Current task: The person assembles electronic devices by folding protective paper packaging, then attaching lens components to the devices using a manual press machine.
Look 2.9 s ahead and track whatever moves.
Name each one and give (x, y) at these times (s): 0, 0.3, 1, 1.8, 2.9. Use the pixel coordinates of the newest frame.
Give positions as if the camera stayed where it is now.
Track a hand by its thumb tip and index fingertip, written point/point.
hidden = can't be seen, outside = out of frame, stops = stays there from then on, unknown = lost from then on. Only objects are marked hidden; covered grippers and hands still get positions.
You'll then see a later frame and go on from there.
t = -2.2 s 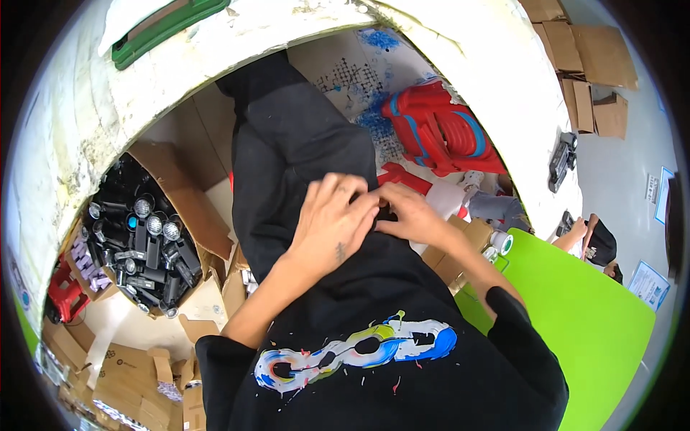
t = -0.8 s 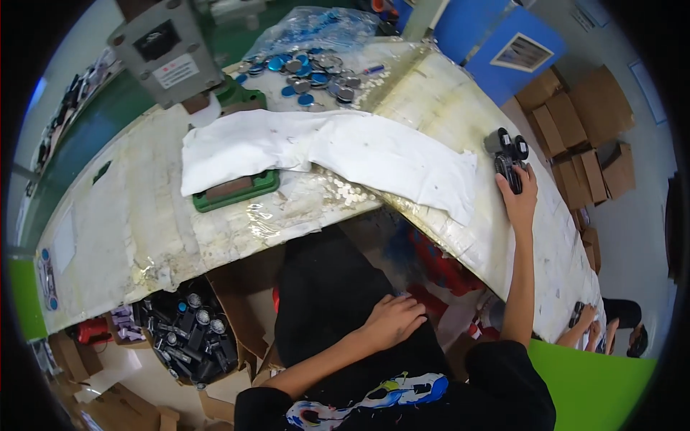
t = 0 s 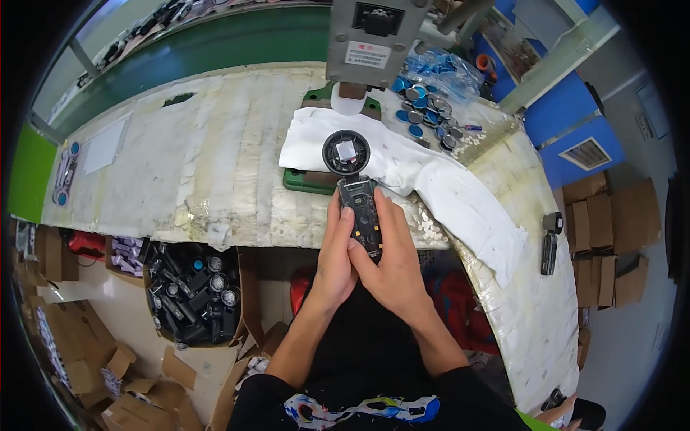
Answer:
black handheld device with round head: (356, 199) (337, 169) (344, 156) (335, 177) (309, 195)
round blue lens cap: hidden hidden hidden (413, 130) (350, 137)
left hand: (341, 209)/(347, 182) (335, 177)/(336, 153) (319, 154)/(328, 132) (325, 182)/(330, 158) (334, 192)/(337, 167)
right hand: (351, 246)/(379, 192) (359, 224)/(369, 174) (465, 82)/(465, 75) (409, 137)/(414, 130) (357, 147)/(354, 130)

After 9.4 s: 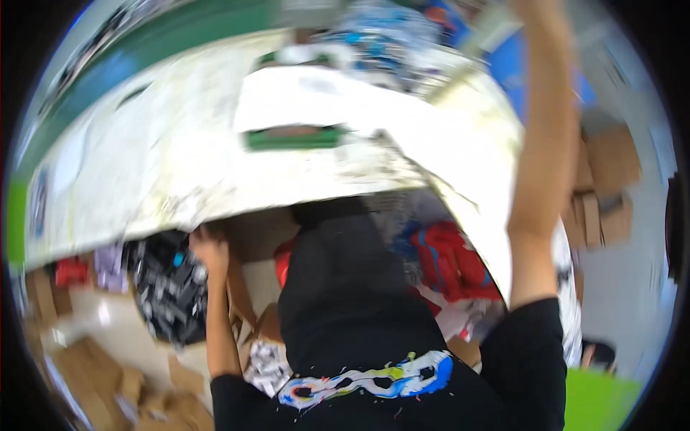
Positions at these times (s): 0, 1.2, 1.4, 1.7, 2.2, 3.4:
black handheld device with round head: hidden (301, 140) (303, 131) (306, 128) (308, 143) (313, 147)
round blue lens cap: hidden hidden hidden (395, 80) (389, 77) (302, 90)
left hand: (218, 234)/(202, 225) (274, 135)/(309, 128) (276, 125)/(314, 120) (276, 125)/(312, 115) (278, 140)/(312, 131) (284, 144)/(317, 137)

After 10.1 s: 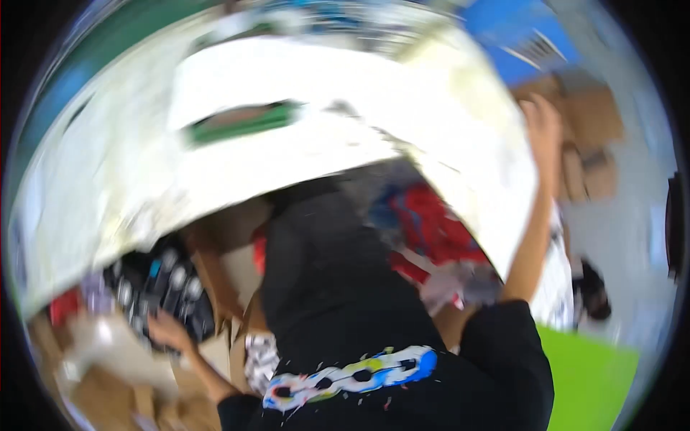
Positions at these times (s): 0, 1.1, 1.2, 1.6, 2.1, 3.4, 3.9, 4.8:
black handheld device with round head: hidden (307, 147) (261, 151) (258, 121) (258, 120) (267, 116) (274, 121) (279, 125)
round blue lens cap: hidden hidden hidden (375, 50) (374, 52) (422, 59) (410, 58) (263, 57)
left hand: (164, 304)/(158, 305) (286, 147)/(305, 118) (237, 143)/(268, 113) (226, 110)/(263, 90) (231, 106)/(267, 90) (239, 115)/(285, 110) (242, 120)/(290, 116) (248, 121)/(291, 116)
right hand: (533, 110)/(542, 102) (354, 156)/(346, 116) (370, 62)/(368, 53) (374, 47)/(378, 44) (378, 53)/(382, 52) (413, 59)/(409, 52) (408, 61)/(406, 54) (276, 66)/(268, 49)

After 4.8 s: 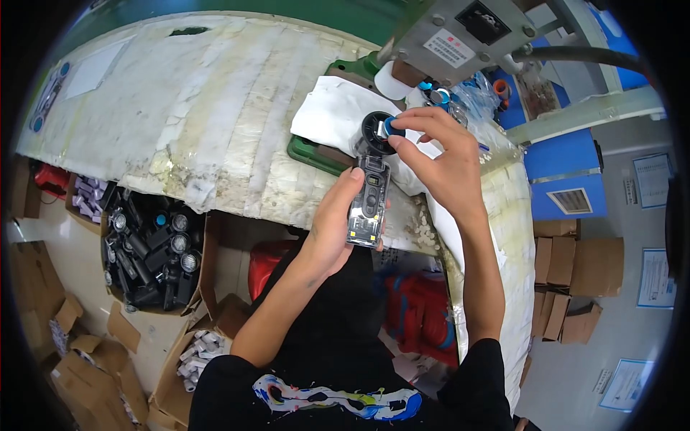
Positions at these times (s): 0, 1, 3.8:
black handheld device with round head: (370, 185) (368, 189) (359, 137)
round blue lens cap: (394, 127) (380, 130) hidden
left hand: (350, 168)/(381, 183) (357, 170)/(380, 179) (339, 119)/(368, 134)
right hand: (399, 142)/(400, 123) (396, 164)/(386, 138) (626, 157)/(602, 112)

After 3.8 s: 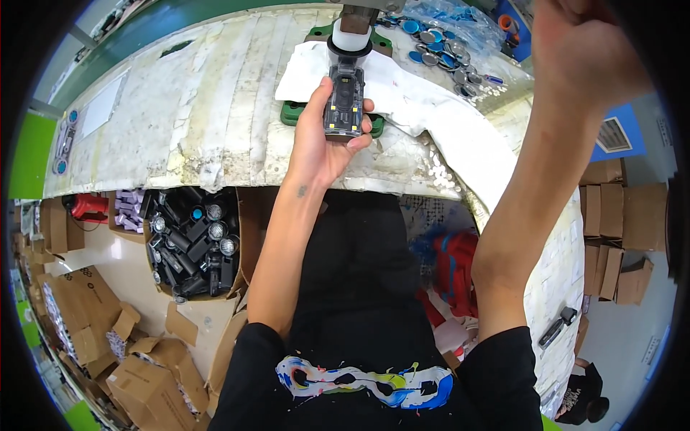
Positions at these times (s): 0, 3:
left hand: (322, 79)/(355, 85) (255, 205)/(248, 196)

